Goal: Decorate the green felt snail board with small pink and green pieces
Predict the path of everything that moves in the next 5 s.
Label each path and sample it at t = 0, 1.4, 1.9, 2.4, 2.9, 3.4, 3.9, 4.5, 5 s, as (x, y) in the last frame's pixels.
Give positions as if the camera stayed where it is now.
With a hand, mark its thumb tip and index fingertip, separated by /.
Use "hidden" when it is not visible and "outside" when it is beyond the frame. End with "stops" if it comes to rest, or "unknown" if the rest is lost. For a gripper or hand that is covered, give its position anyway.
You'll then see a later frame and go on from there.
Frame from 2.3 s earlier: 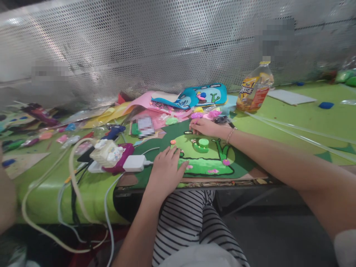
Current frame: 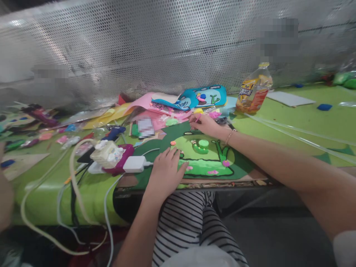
right hand: (192, 125)/(190, 126) (191, 127)/(188, 132) (191, 125)/(189, 130) (191, 126)/(189, 130) (189, 127)/(186, 131) (190, 122)/(187, 128) (189, 126)/(186, 131) stops

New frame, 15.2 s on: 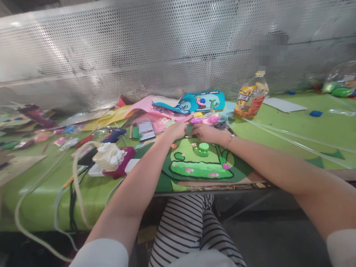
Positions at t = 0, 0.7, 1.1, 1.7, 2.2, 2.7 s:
left hand: (184, 134)/(186, 135) (181, 136)/(184, 138) (178, 138)/(183, 138) (181, 137)/(183, 139) (177, 141)/(181, 142) (177, 139)/(179, 138)

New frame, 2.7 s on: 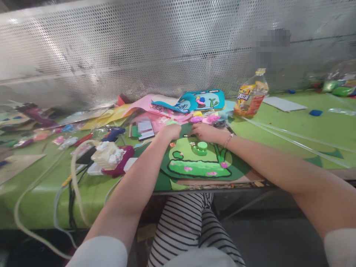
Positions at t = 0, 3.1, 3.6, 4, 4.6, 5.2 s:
thin black clay strip: (186, 135) (187, 134) (183, 126) (188, 121) (190, 121) (189, 124)
left hand: (177, 138)/(179, 137) (179, 137)/(183, 139) (179, 132)/(183, 133) (189, 126)/(189, 129) (188, 125)/(190, 127) (186, 126)/(183, 128)

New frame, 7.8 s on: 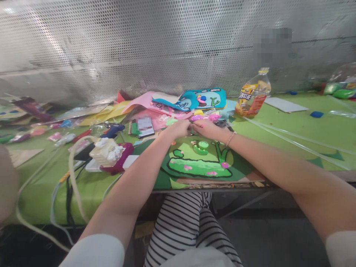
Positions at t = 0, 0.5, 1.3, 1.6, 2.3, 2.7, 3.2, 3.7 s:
right hand: (190, 126)/(197, 133) (190, 126)/(198, 133) (196, 113)/(201, 126) (196, 112)/(201, 126) (190, 119)/(198, 131) (190, 121)/(198, 131) (190, 120)/(198, 131) (190, 123)/(199, 132)

